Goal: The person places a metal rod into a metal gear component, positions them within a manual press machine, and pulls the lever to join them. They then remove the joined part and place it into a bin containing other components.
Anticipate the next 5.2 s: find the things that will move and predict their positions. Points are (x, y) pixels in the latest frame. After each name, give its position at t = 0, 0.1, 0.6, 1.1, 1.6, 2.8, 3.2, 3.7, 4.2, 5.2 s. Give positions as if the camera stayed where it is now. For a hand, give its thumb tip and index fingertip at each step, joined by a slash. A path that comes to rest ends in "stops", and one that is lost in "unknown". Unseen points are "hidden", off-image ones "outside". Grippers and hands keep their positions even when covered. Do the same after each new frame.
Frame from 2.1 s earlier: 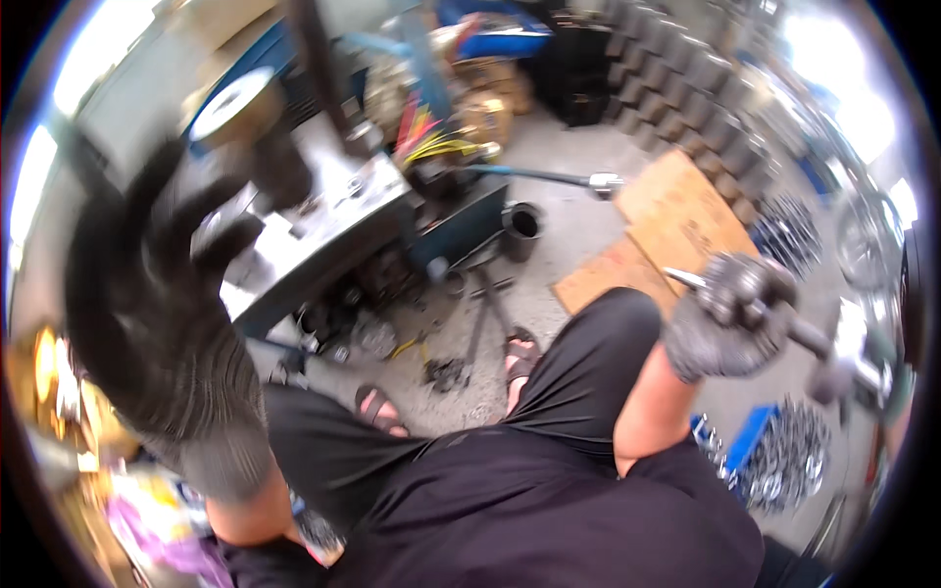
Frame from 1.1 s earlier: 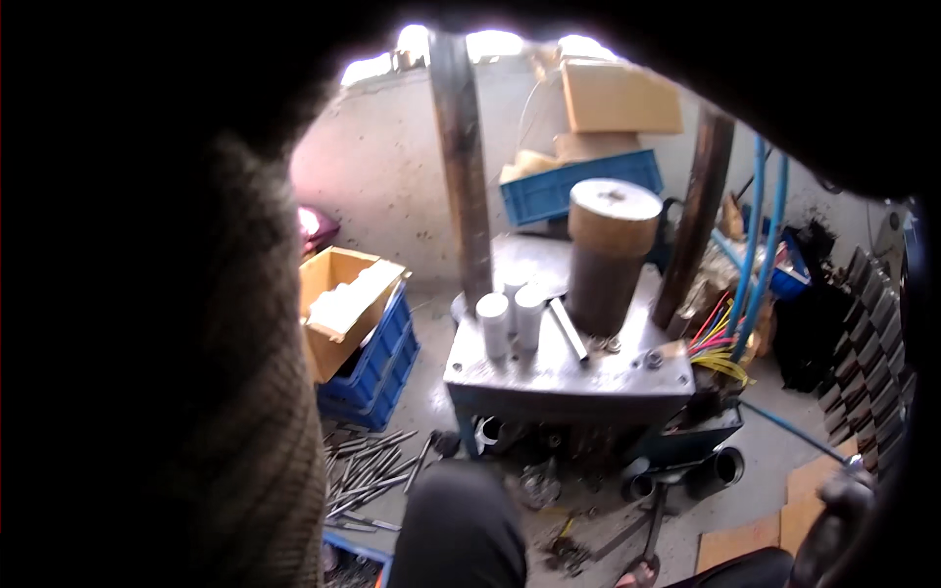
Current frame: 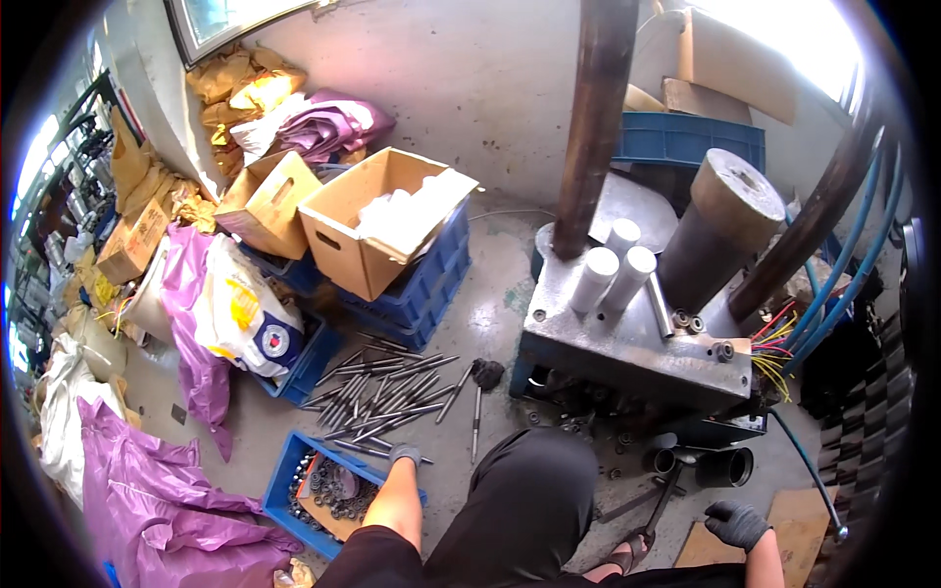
stepped steel shaft: (391, 454) (423, 448) (429, 373) (705, 457) (711, 415) hidden outside outside outside outside
small ball bearing: (722, 351) (722, 351) (722, 351) (729, 371) (736, 391) hidden hidden hidden hidden hidden
left hand: (414, 448)/(413, 450) (444, 450)/(440, 451) (439, 371)/(434, 366) (694, 407)/(694, 401) (682, 443)/(686, 443) (671, 473)/(679, 455) (641, 477)/(651, 462) (610, 475)/(616, 462) (588, 467)/(590, 453) (584, 472)/(586, 457)
right hand: (706, 524)/(709, 516) (714, 535)/(719, 526) (714, 480)/(716, 460) (709, 393)/(722, 353) (737, 394)/(735, 384) (753, 503)/(751, 505) outside outside outside outside

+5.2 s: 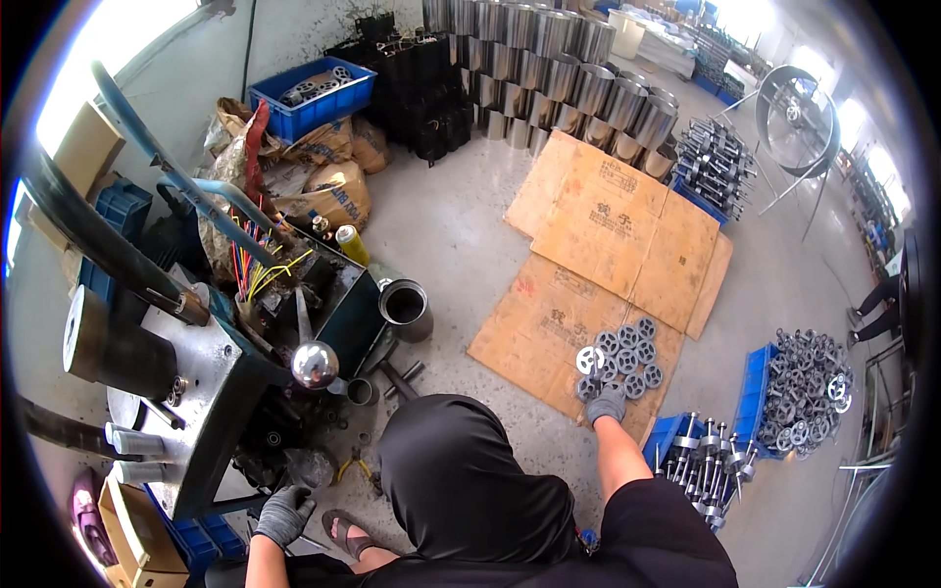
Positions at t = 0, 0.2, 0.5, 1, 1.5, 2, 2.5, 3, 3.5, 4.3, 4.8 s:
stepped steel shaft: (598, 379) (578, 392) (583, 397) (416, 324) (237, 436) (237, 428) (232, 422) (180, 447) (58, 306) (72, 294) hidden
round metal gear: (588, 390) (594, 392) (595, 401) (438, 334) (282, 470) (267, 451) (265, 441) (201, 460) (79, 311) (93, 309) (92, 304)
steel sleeve tube: (162, 408) (162, 408) (162, 408) (162, 408) (162, 408) (162, 408) (164, 401) (139, 417) (31, 276) (52, 247) (55, 233)
small ball bearing: hidden hidden hidden (400, 320) (229, 432) (222, 421) (214, 414) (172, 443) (46, 297) (64, 286) (64, 278)
left hand: (314, 503)/(306, 492) (315, 503)/(306, 491) (317, 497)/(309, 485) (341, 456)/(331, 432) (274, 438)/(284, 440) (249, 423)/(265, 424) (243, 418)/(261, 424) (196, 438)/(188, 434) (68, 295)/(66, 295) (74, 282)/(66, 280) (63, 272)/(66, 275)
right hand: (594, 395)/(609, 385) (595, 395)/(598, 389) (587, 405)/(591, 398) (448, 357)/(449, 341) (299, 395)/(276, 394) (338, 426)/(331, 419) (358, 446)/(361, 431) (341, 435)/(339, 425) (327, 446)/(323, 437) (291, 475)/(266, 450) (369, 402)/(385, 360)

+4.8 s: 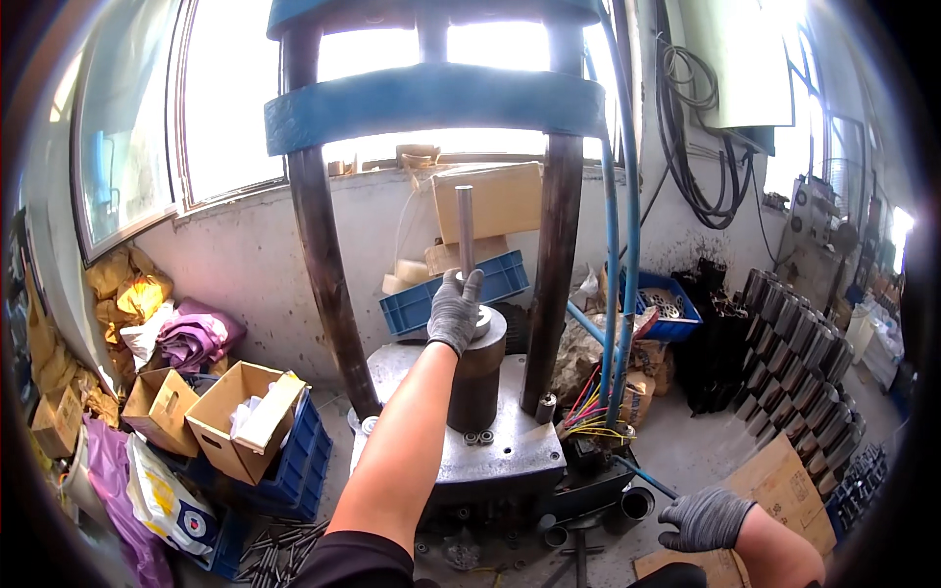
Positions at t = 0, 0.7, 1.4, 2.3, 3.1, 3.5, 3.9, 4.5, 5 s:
blue lever with ball knob: (653, 482) (647, 502) (649, 501) (648, 500) (646, 497) (655, 451) (654, 459) (648, 492) (650, 502)
blue press crossbeam: (437, 100) (437, 100) (439, 122) (437, 141) (439, 161) (434, 172) (435, 162) (438, 168) (438, 175)
left hand: (478, 275)/(464, 274) (488, 282)/(469, 266) (478, 285)/(469, 272) (480, 286)/(469, 270) (479, 287)/(470, 275) (481, 289)/(469, 281) (479, 285)/(468, 276) (460, 277)/(471, 276) (458, 282)/(469, 280)
right hand: (660, 541)/(671, 526) (649, 562)/(659, 556) (655, 553)/(665, 552) (655, 553)/(670, 553) (658, 553)/(659, 542) (693, 410)/(693, 400) (686, 439)/(688, 425) (660, 549)/(659, 535) (659, 566)/(670, 563)

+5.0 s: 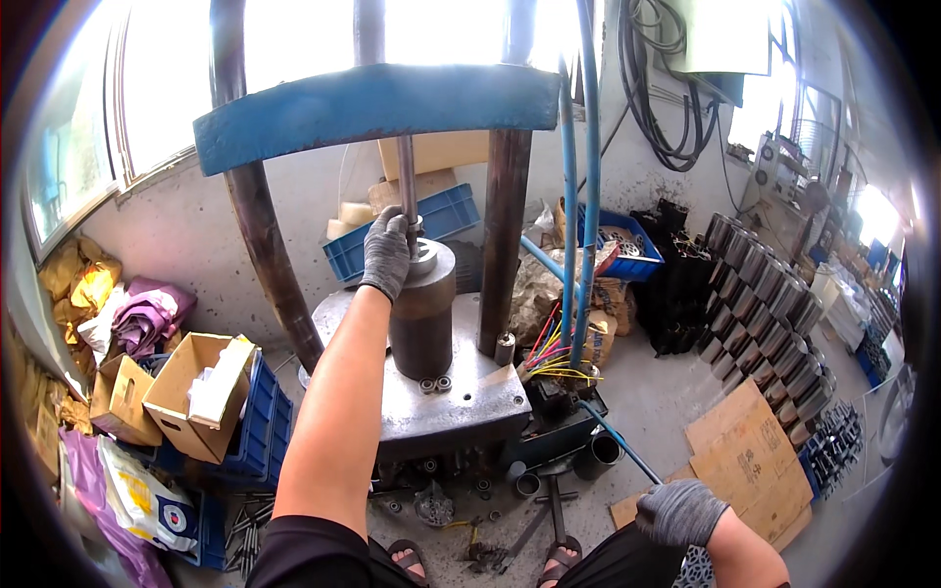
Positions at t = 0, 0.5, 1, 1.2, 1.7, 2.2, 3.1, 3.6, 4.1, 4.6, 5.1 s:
blue lever with ball knob: (625, 448) (623, 440) (625, 439) (624, 438) (628, 437) (624, 432) (635, 355) (637, 356) (641, 385) (599, 422) (657, 426)
blue press crossbeam: (376, 104) (374, 110) (372, 115) (372, 116) (373, 116) (370, 114) (377, 95) (376, 89) (371, 79) stops
left hand: (401, 218)/(414, 215) (402, 222)/(417, 220) (404, 222)/(419, 217) (403, 221)/(418, 218) (405, 222)/(419, 219) (408, 222)/(421, 218) (385, 221)/(399, 213) (397, 217)/(396, 217) (449, 409)/(441, 385) (448, 419)/(438, 401) (433, 437)/(437, 418)
right hand: (642, 518)/(653, 514) (646, 504)/(648, 495) (648, 501)/(646, 491) (648, 499)/(646, 490) (650, 500)/(646, 490) (656, 477)/(652, 465) (644, 270)/(648, 264) (631, 258)/(647, 252) (661, 332)/(667, 314) (604, 472)/(610, 443) (494, 470)/(490, 450)

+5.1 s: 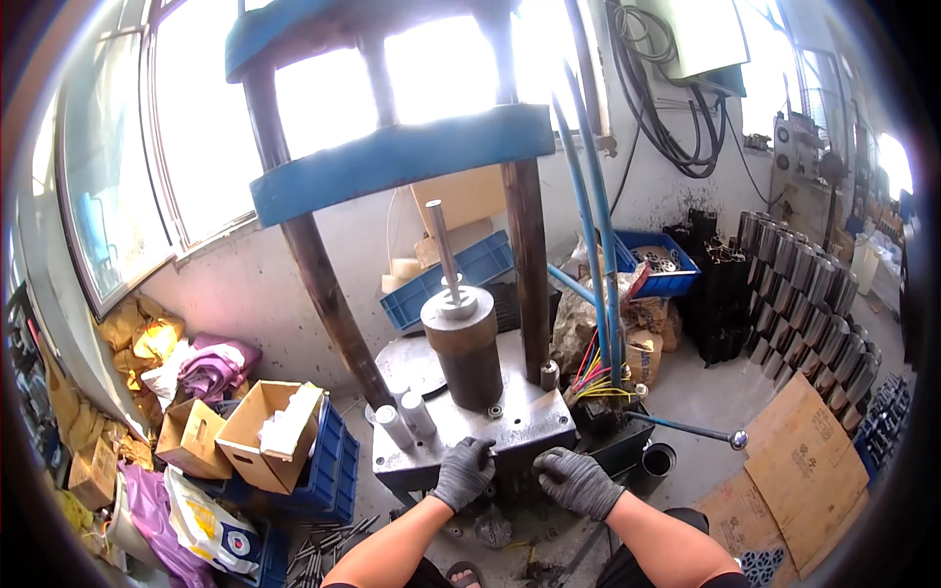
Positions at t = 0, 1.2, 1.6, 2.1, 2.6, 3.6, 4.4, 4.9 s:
stepped steel shaft: (454, 293) (445, 294) (442, 289) (465, 298) (459, 291) (465, 283) (471, 284) (473, 286)
round metal gear: (457, 304) (448, 306) (432, 287) (454, 290) (456, 277) (465, 267) (470, 264) (473, 263)
steel sleeve tube: (443, 240) (429, 244) (360, 257) (392, 249) (409, 233) (437, 204) (451, 197) (452, 197)
small ball bearing: (451, 279) (442, 283) (410, 274) (436, 275) (442, 264) hidden hidden hidden
small ball bearing: hidden (497, 325) (479, 317) (476, 310) (474, 303) stops
blue lever with ball knob: (684, 428) (684, 428) (684, 428) (684, 428) (651, 419) (654, 374) (650, 426) (665, 452)
blue press crossbeam: (400, 156) (400, 156) (400, 156) (400, 156) (400, 156) (397, 147) (397, 136) (400, 137)
left hand: (489, 459)/(492, 442) (461, 287)/(450, 280) (425, 266)/(406, 258) (445, 269)/(428, 265) (451, 263)/(441, 258) (473, 238)/(460, 243) (474, 232)/(468, 244) (476, 233)/(469, 243)
right hand: (542, 481)/(538, 464) (498, 337)/(506, 332) (483, 330)/(487, 325) (529, 326)/(528, 317) (664, 447)/(675, 432) (649, 317)/(659, 288) (667, 479)/(674, 460) (681, 522)/(690, 515)

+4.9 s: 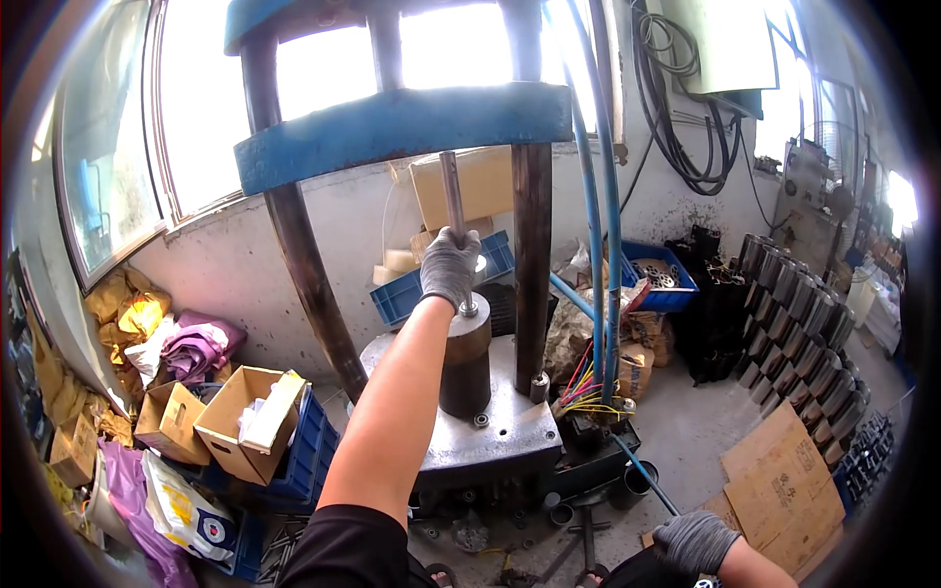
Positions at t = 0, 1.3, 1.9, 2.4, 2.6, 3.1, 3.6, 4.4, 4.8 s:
blue lever with ball knob: (648, 478) (659, 406) (644, 475) (649, 469) (648, 470) (647, 469) (647, 468) (648, 470) (648, 440)
right hand: (659, 549)/(668, 543) (671, 340)/(674, 321) (648, 544)/(662, 536) (657, 533)/(668, 526) (654, 536)/(669, 529) (655, 532)/(669, 524) (658, 530)/(668, 525) (658, 531)/(665, 524) (674, 421)/(676, 408)

